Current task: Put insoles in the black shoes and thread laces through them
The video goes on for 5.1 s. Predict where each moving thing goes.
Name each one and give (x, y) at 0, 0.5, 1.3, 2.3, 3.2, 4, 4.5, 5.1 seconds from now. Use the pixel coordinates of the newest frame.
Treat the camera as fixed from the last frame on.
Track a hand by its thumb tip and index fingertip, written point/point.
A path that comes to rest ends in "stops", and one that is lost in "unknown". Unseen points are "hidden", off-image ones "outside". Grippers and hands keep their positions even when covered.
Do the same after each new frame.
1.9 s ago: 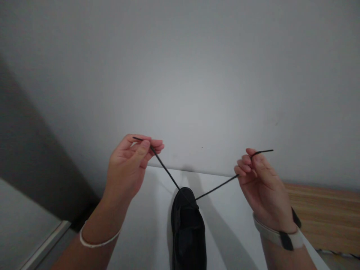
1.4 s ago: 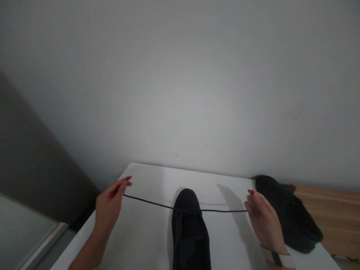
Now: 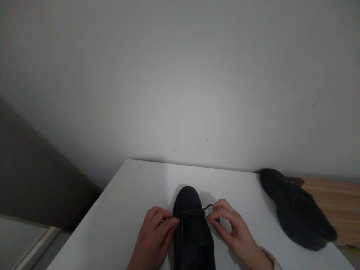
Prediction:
black shoelace: (192, 213) (193, 212) (193, 213) (194, 229) (193, 222) (192, 227) stops
black shoe: (193, 230) (193, 230) (193, 230) (193, 230) (193, 230) (192, 238) (192, 240) (191, 244)
left hand: (172, 223)/(179, 223) (174, 226)/(182, 222) (178, 233)/(185, 215) (182, 224)/(192, 232) (177, 249)/(172, 259) outside outside outside
right hand: (211, 218)/(208, 224) (212, 219)/(204, 222) (208, 232)/(203, 215) (205, 219)/(198, 224) (212, 249)/(216, 249) outside (216, 267)/outside outside

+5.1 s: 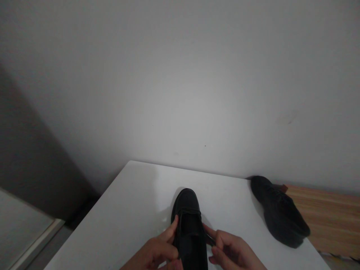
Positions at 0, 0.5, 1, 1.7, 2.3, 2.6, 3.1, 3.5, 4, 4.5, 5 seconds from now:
black shoelace: (191, 214) (192, 218) (203, 223) (198, 202) (192, 217) (192, 217) (193, 220) (194, 219) stops
left hand: (186, 264)/outside (175, 249)/(174, 268) (210, 223)/(207, 247) (211, 215)/(210, 213) (162, 196)/(165, 199) (142, 190)/(144, 189) (172, 224)/(175, 231) (175, 226)/(180, 232) (177, 226)/(182, 231) (177, 228)/(182, 233) (180, 233)/(189, 225)

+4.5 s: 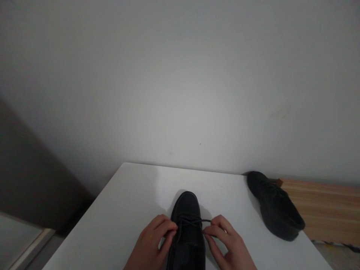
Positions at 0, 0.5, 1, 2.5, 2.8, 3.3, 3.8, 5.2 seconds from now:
black shoelace: (190, 221) (192, 222) (192, 222) (189, 230) (188, 230) (189, 230) (190, 235) (187, 228)
black shoe: (187, 232) (187, 232) (187, 232) (188, 237) (188, 238) stops
left hand: (173, 231)/(179, 235) (177, 235)/(185, 227) (176, 233)/(184, 237) (185, 255)/(182, 269) (189, 262)/outside (184, 256)/(183, 269) (171, 230)/(166, 255) (166, 216)/(168, 217)
right hand: (209, 235)/(203, 237) (207, 242)/(198, 229) (205, 242)/(194, 239) (202, 246)/(207, 262) (199, 256)/outside (206, 255)/outside (221, 251)/(221, 260) (226, 218)/(221, 207)

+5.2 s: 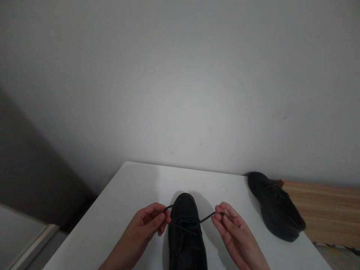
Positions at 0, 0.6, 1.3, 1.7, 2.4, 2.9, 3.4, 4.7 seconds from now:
black shoelace: (187, 226) (188, 228) (188, 229) (188, 228) (189, 229) (190, 228) (192, 229) (194, 234)
black shoe: (187, 233) (187, 233) (187, 233) (187, 233) (187, 233) (187, 233) (187, 233) (191, 240)
left hand: (167, 213)/(169, 215) (167, 235)/(174, 236) (162, 238)/(169, 244) (167, 238)/(173, 246) (172, 242)/(180, 245) (171, 252)/(187, 240) (181, 246)/(189, 252) (183, 250)/(192, 249)
right hand: (226, 217)/(221, 206) (219, 231)/(213, 231) (213, 236)/(212, 241) (213, 237)/(211, 242) (207, 243)/(200, 242) (207, 254)/(193, 236) (204, 246)/(197, 248) (206, 224)/(198, 217)

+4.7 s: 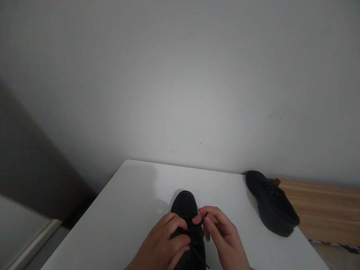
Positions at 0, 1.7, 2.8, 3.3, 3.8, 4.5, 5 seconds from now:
black shoelace: (193, 227) (191, 228) (196, 216) (194, 223) (195, 229) (192, 232) (191, 232)
left hand: (183, 242)/(191, 241) (184, 228)/(184, 235) (201, 225)/(200, 236) (192, 220)/(196, 229) (185, 233)/(194, 239) (183, 232)/(186, 236) (176, 229)/(176, 233)
right hand: (205, 217)/(197, 211) (206, 235)/(202, 235) (200, 218)/(200, 219) (203, 228)/(200, 224) (205, 245)/(197, 240) (205, 231)/(196, 229) unknown

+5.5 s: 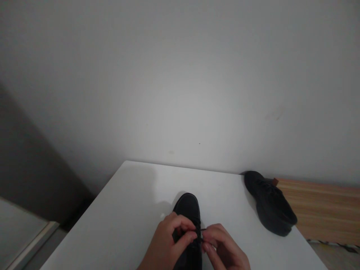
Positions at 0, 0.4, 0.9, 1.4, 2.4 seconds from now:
black shoelace: (197, 232) (190, 233) (194, 228) (196, 237) (191, 228)
left hand: (193, 233)/(194, 229) (198, 241)/(198, 240) (195, 232)/(194, 244) (189, 243)/(193, 241) (188, 232)/(189, 248)
right hand: (205, 244)/(200, 241) (198, 238)/(193, 235) (205, 230)/(201, 232) (204, 251)/(201, 254) (193, 231)/(187, 235)

